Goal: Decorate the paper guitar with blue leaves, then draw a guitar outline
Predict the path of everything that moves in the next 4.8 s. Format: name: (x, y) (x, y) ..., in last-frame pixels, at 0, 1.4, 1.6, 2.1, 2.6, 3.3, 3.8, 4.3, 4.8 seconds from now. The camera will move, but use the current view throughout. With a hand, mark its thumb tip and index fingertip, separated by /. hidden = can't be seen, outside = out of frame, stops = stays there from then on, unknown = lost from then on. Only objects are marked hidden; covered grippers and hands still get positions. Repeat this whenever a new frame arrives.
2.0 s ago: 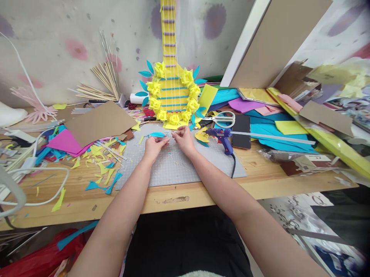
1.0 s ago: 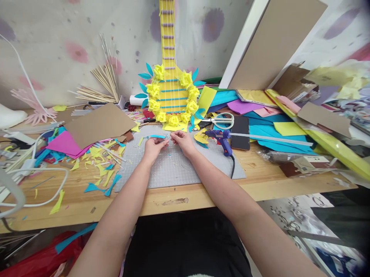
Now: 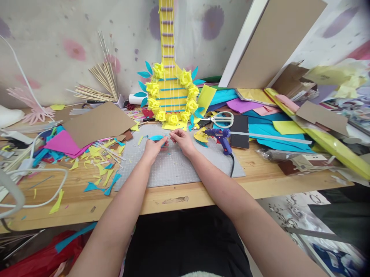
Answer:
blue paper leaves: (156, 138) (156, 137) (156, 138) (156, 139) (153, 137) (150, 137) (147, 135) (146, 136) (152, 139)
white-handled scissors: (219, 119) (219, 119) (219, 119) (219, 119) (219, 119) hidden hidden hidden (170, 134)
left hand: (170, 135)/(167, 138) (169, 137)/(165, 138) (168, 137)/(164, 139) (167, 137)/(163, 140) (165, 136)/(162, 138) (161, 133)/(159, 137) (160, 131)/(157, 134) (157, 131)/(155, 132) (156, 131)/(156, 132)
right hand: (169, 133)/(172, 135) (169, 133)/(173, 137) (169, 133)/(173, 137) (169, 133)/(173, 137) (175, 136)/(173, 134) unknown

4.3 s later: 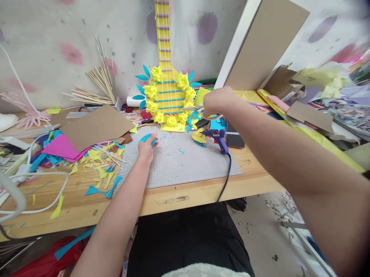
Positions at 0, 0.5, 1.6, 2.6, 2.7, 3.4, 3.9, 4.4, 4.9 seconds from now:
blue paper leaves: (146, 138) (152, 141) (154, 141) (154, 140) (150, 139) (147, 137) (112, 138) (136, 135) (152, 138)
white-handled scissors: hidden (169, 136) (163, 135) (166, 133) (170, 130) (179, 129) (164, 136) (153, 137) (162, 135)
left hand: (157, 133)/(155, 134) (156, 133)/(155, 134) (157, 136)/(156, 135) (158, 134)/(157, 134) (158, 132)/(156, 134) (159, 132)/(156, 135) (118, 128)/(117, 131) (150, 131)/(146, 134) (166, 138)/(163, 140)

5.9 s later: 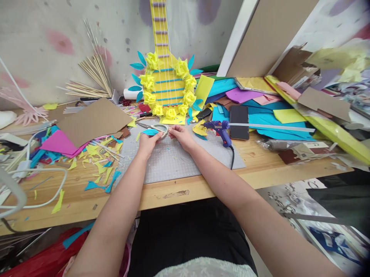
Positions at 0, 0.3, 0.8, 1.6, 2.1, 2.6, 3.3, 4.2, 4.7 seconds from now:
blue paper leaves: (150, 132) (150, 132) (152, 130) (154, 129) (154, 130) (153, 129) (149, 129) (152, 128) (182, 123)
blue-purple hot glue gun: (220, 129) (220, 129) (220, 129) (220, 129) (220, 129) (220, 129) (220, 129) (222, 125) (224, 117)
left hand: (165, 132)/(162, 133) (165, 132)/(162, 133) (165, 130)/(163, 131) (166, 131)/(162, 131) (167, 131)/(163, 129) (165, 130)/(162, 130) (161, 129)/(157, 129) (162, 127)/(159, 127) (192, 121)/(186, 121)
right hand: (167, 129)/(171, 132) (166, 129)/(170, 132) (164, 130)/(168, 133) (164, 129)/(167, 132) (162, 129)/(167, 133) (163, 128)/(167, 132) (168, 126)/(172, 129) (212, 133)/(216, 134) (216, 124)/(218, 125)

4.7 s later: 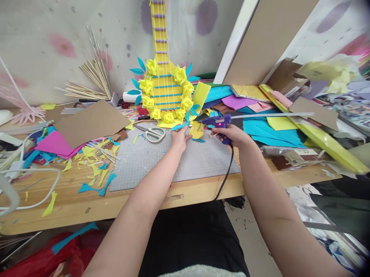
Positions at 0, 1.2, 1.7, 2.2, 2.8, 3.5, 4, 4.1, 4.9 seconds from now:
blue paper leaves: (179, 127) (160, 133) (160, 132) (160, 132) (160, 132) (158, 132) (159, 132) (159, 132) (155, 131)
blue-purple hot glue gun: (220, 123) (190, 133) (189, 134) (188, 133) (188, 133) (189, 134) (189, 133) (189, 133) (198, 129)
left hand: (189, 126)/(183, 125) (166, 134)/(156, 127) (166, 134)/(156, 127) (166, 135)/(156, 127) (166, 134)/(156, 127) (165, 134)/(155, 128) (165, 134)/(156, 128) (165, 134)/(156, 128) (162, 132)/(151, 126)
right hand: (211, 129)/(214, 130) (182, 136)/(186, 138) (182, 138)/(183, 137) (181, 138)/(184, 138) (181, 138)/(183, 138) (181, 138)/(183, 137) (181, 138)/(183, 136) (182, 137)/(183, 136) (191, 133)/(193, 134)

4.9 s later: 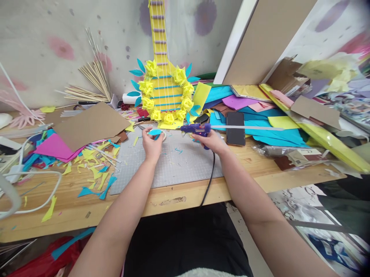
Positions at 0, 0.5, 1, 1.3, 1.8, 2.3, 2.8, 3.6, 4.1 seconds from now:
blue paper leaves: (155, 132) (141, 130) (139, 129) (140, 128) (138, 127) (138, 126) (148, 127) (151, 130) (125, 121)
white-handled scissors: (158, 135) (158, 135) (158, 135) (158, 135) (158, 135) (158, 135) (158, 135) (158, 135) (149, 134)
blue-purple hot glue gun: (199, 130) (215, 131) (216, 134) (217, 131) stops
left hand: (163, 133)/(152, 128) (149, 129)/(137, 126) (151, 130)/(141, 129) (152, 132)/(145, 130) (149, 130)/(143, 129) (147, 130)/(140, 122) (153, 126)/(146, 121) (157, 132)/(150, 125) (131, 120)/(118, 119)
right hand: (192, 135)/(194, 136) (208, 136)/(212, 137) (221, 146)/(231, 143) (197, 150)/(205, 150) (170, 137)/(174, 138) (157, 124)/(159, 123) (162, 124)/(165, 127) (164, 125)/(167, 128) (154, 138)/(156, 134)

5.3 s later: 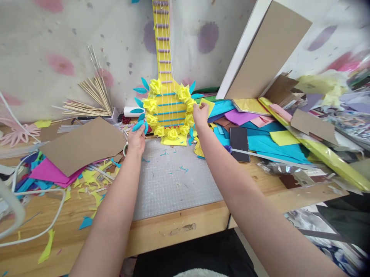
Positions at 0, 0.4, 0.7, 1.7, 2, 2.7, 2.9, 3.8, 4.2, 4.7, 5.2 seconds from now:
blue paper leaves: (140, 126) (145, 129) (148, 129) (142, 158) (140, 161) (155, 156) (159, 161) (150, 159) (150, 159) (154, 159) (149, 158)
blue-purple hot glue gun: (227, 148) (227, 148) (227, 148) (227, 148) (227, 148) (224, 153) (223, 151) (246, 144) (241, 149) (212, 139) (192, 153)
yellow paper guitar with flowers: (169, 106) (169, 106) (169, 106) (161, 124) (160, 126) (162, 129) stops
left hand: (145, 124)/(142, 124) (152, 129)/(142, 125) (154, 130)/(145, 126) (149, 161)/(138, 151) (148, 162)/(137, 155) (161, 154)/(148, 151) (166, 163)/(154, 156) (158, 156)/(146, 154) (157, 157)/(143, 155) (162, 158)/(148, 154) (158, 158)/(141, 148)
right hand: (196, 104)/(200, 102) (195, 102)/(195, 104) (197, 102)/(198, 104) (183, 108)/(191, 109) (181, 115)/(188, 109) (221, 161)/(230, 161) (213, 154)/(217, 154) (234, 142)/(238, 149) (230, 153)/(236, 157) (208, 138)/(201, 144) (183, 155)/(186, 159)

